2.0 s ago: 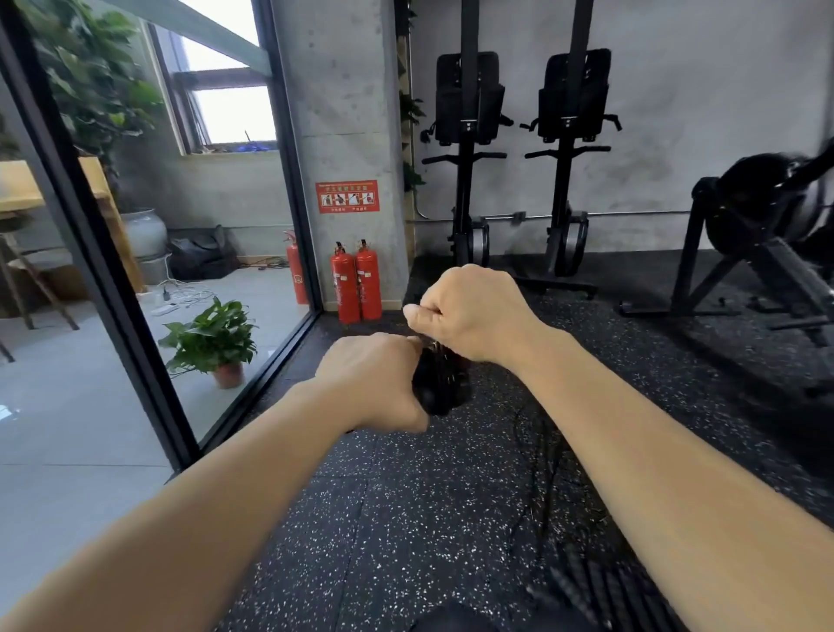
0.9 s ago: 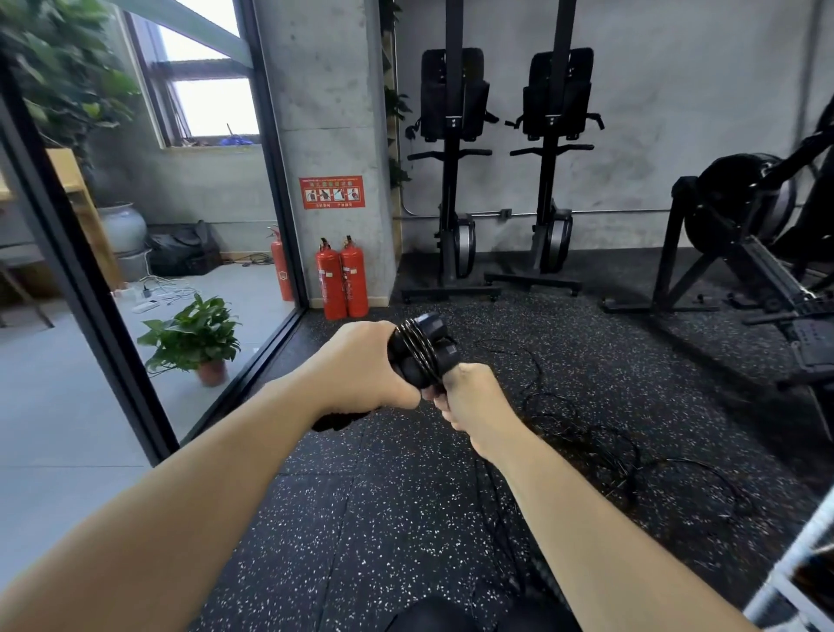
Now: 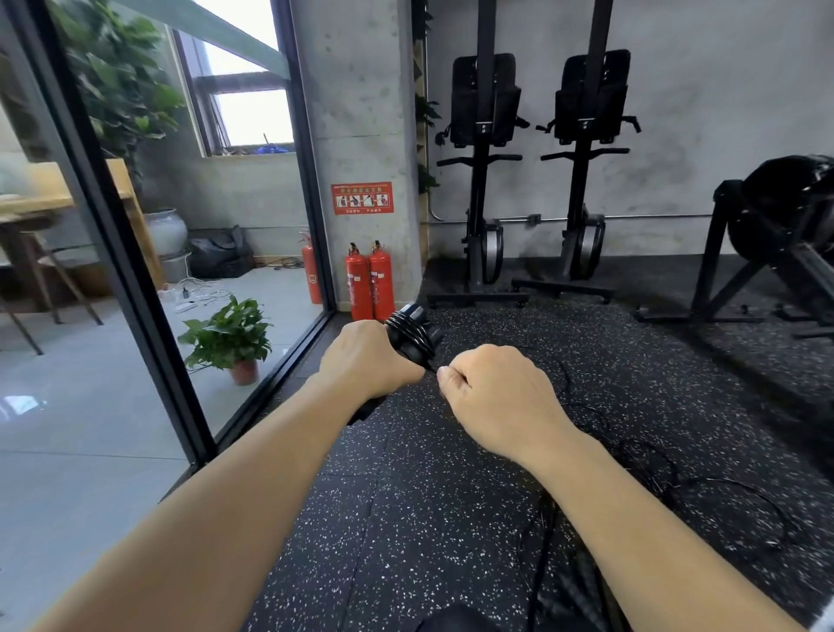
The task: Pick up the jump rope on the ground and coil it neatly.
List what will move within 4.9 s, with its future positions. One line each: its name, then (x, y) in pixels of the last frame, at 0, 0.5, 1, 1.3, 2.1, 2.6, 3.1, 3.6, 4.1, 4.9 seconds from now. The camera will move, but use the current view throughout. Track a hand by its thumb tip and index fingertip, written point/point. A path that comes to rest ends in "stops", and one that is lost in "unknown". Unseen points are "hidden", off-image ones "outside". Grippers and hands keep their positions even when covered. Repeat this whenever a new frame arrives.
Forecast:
black jump rope with foam handles: (407, 341) (485, 399) (480, 410) (482, 407) (431, 337) (411, 356) (426, 361) (411, 348) (478, 398) (498, 394)
left hand: (416, 367)/(389, 362) (469, 421)/(450, 393) (483, 440)/(458, 404) (487, 444)/(487, 387) (451, 375)/(428, 355) (426, 396)/(408, 381) (453, 391)/(417, 372) (423, 385)/(391, 367) (451, 437)/(442, 400) (472, 433)/(504, 362)
right hand: (439, 360)/(471, 398) (442, 303)/(486, 337) (437, 339)/(464, 370) (462, 364)/(465, 388) (450, 367)/(455, 414) (458, 380)/(458, 408) (460, 376)/(464, 408) (466, 368)/(485, 400) (422, 311)/(486, 343) (496, 367)/(506, 394)

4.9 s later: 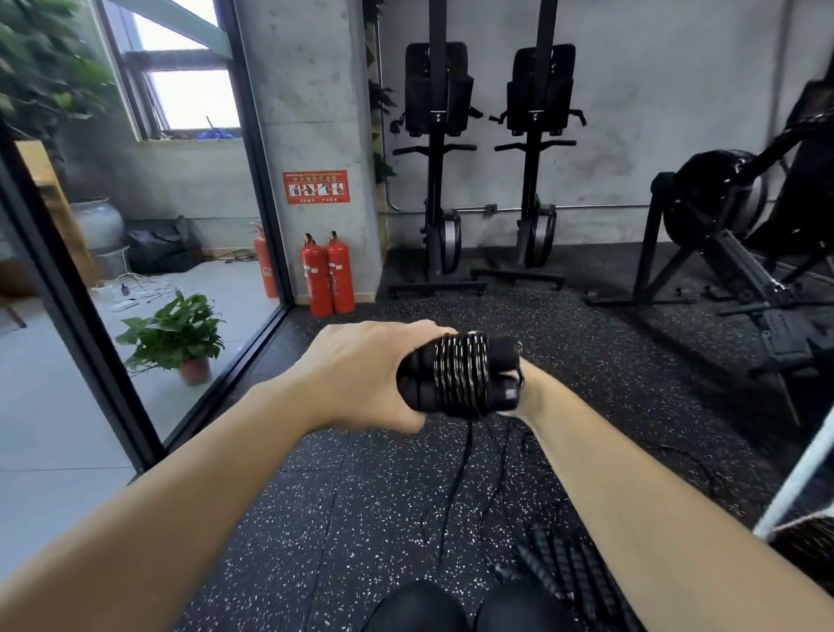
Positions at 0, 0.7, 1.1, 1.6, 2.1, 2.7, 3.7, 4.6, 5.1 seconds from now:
black jump rope with foam handles: (446, 375) (427, 347) (375, 333) (396, 340) (471, 394) (483, 401) (442, 326) (431, 327) (423, 341)
left hand: (420, 414)/(449, 344) (443, 391)/(431, 339) (396, 373)/(371, 354) (403, 375)/(374, 363) (446, 410)/(430, 375) (452, 428)/(446, 388) (443, 370)/(418, 345) (438, 368)/(403, 349) (426, 369)/(401, 346)
right hand: (446, 350)/(453, 375) (447, 378)/(443, 403) (428, 368)/(438, 409) (411, 311)/(461, 353) (414, 303)/(467, 335) (441, 339)/(465, 381) (440, 346)/(457, 389) (435, 348)/(453, 387) (419, 310)/(470, 335)

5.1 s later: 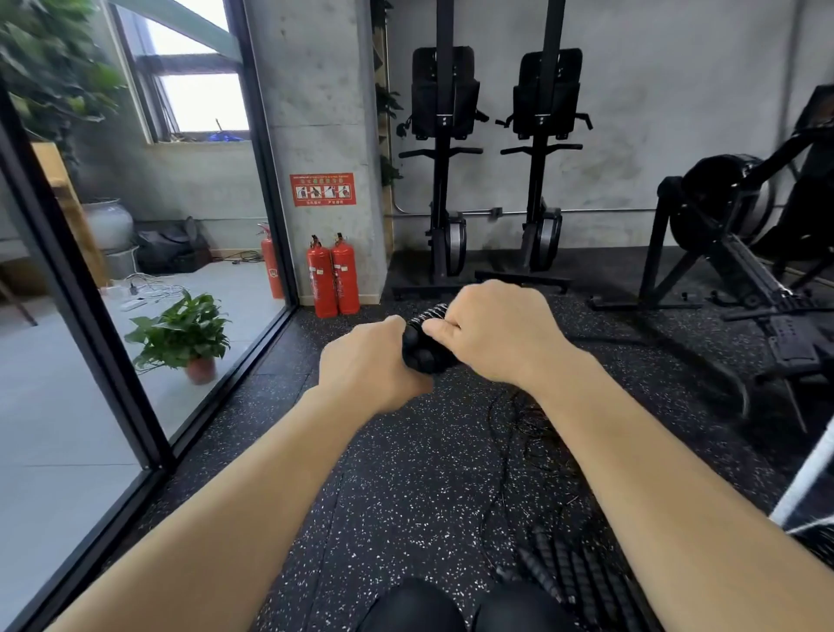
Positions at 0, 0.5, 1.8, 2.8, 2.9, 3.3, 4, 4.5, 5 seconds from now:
black jump rope with foam handles: (425, 341) (472, 391) (430, 332) (420, 332) (424, 340) (465, 389) (468, 433) (477, 421) (451, 363)
left hand: (428, 369)/(403, 346) (440, 414)/(440, 371) (432, 377)/(421, 350) (423, 369)/(398, 347) (432, 376)/(409, 348) (472, 408)/(447, 369) (461, 461)/(455, 432) (455, 468)/(455, 420) (457, 420)/(443, 403)
right hand: (422, 310)/(472, 335) (406, 307)/(465, 331) (434, 390)/(450, 421) (436, 362)/(457, 385) (433, 358)/(452, 370) (438, 363)/(462, 369) (422, 340)/(421, 335) (452, 360)/(449, 361) (457, 376)/(458, 388)

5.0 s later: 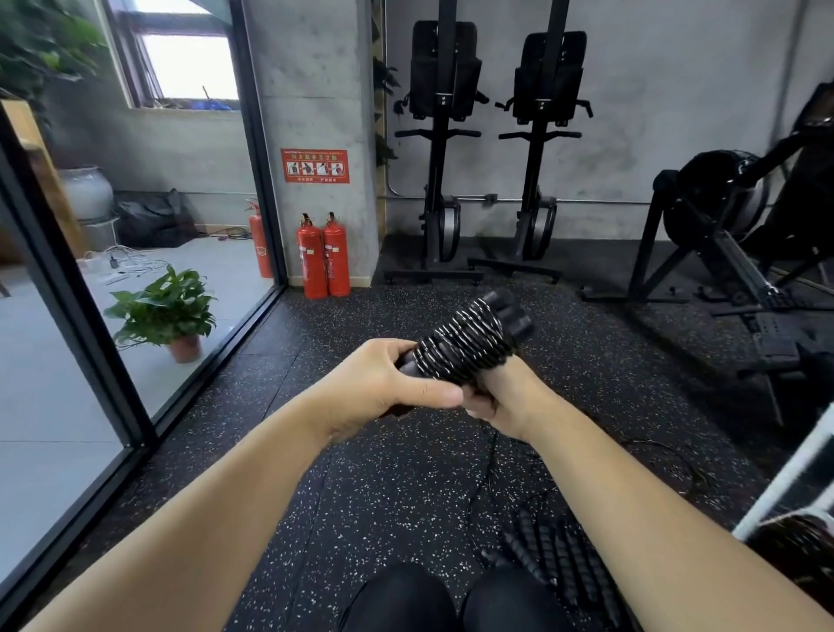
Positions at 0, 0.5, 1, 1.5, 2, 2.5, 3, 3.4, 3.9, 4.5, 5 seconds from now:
black jump rope with foam handles: (453, 348) (406, 328) (393, 327) (408, 341) (418, 352) (413, 366) (413, 359) (403, 366) (405, 361) (411, 369) (412, 367)
left hand: (461, 408)/(445, 389) (404, 327)/(436, 371) (391, 318)/(434, 347) (412, 338)/(433, 364) (420, 348)/(439, 375) (413, 365)/(431, 386) (421, 353)/(435, 373) (414, 379)/(422, 389) (411, 358)/(427, 378) (415, 370)/(432, 390) (417, 375)/(427, 387)
right hand: (457, 362)/(460, 374) (449, 355)/(436, 361) (436, 348)/(432, 364) (444, 366)/(437, 366) (424, 365)/(436, 358) (417, 377)/(423, 365) (418, 368)/(424, 355) (405, 376)/(411, 364) (409, 372)/(415, 366) (425, 372)/(419, 362) (422, 368)/(422, 377)

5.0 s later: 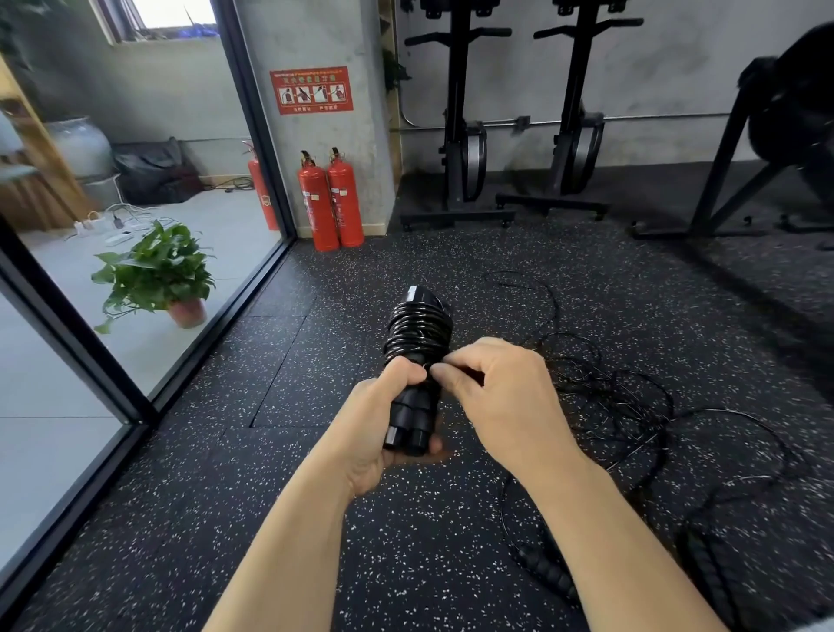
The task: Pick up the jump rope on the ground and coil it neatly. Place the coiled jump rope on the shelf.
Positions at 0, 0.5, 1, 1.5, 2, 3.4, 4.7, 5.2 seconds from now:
black jump rope with foam handles: (417, 358) (413, 367) (421, 355) (422, 350) (411, 355) outside outside outside
left hand: (426, 370)/(443, 388) (427, 361)/(449, 394) (419, 329)/(471, 367) (425, 326)/(474, 350) (401, 319)/(464, 361) outside outside outside
right hand: (433, 361)/(433, 374) (430, 367)/(438, 380) (451, 341)/(449, 360) (470, 329)/(463, 347) (471, 326)/(457, 336) outside outside outside

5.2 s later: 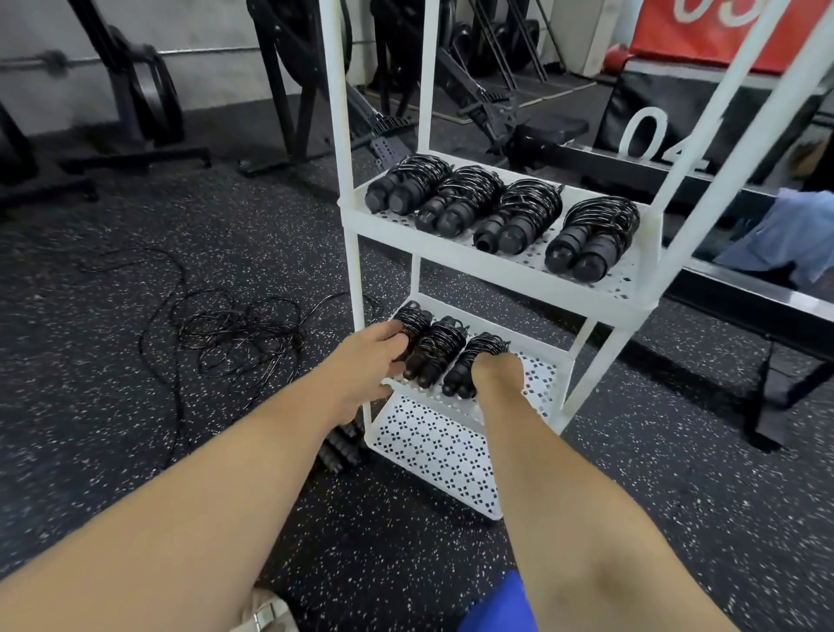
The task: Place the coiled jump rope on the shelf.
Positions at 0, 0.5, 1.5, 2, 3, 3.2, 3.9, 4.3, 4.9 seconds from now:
black jump rope with foam handles: (473, 362) (478, 385) hidden hidden hidden hidden hidden hidden hidden
black jump rope with foam handles: (231, 501) (231, 501) (231, 501) (251, 500) (211, 515) (205, 516) (135, 547) outside outside
left hand: (404, 338)/(402, 323) (241, 323)/(246, 296) (160, 452)/(156, 445) (228, 460)/(214, 502) (212, 517)/(169, 480) (202, 522)/(162, 490) (152, 524)/(119, 516) outside outside
right hand: (490, 369)/(483, 370) (321, 340)/(313, 341) (219, 414)/(205, 413) (251, 433)/(237, 435) (241, 445)/(226, 446) (236, 448)/(221, 448) (210, 451)/(195, 453) (102, 440)/(80, 447) outside

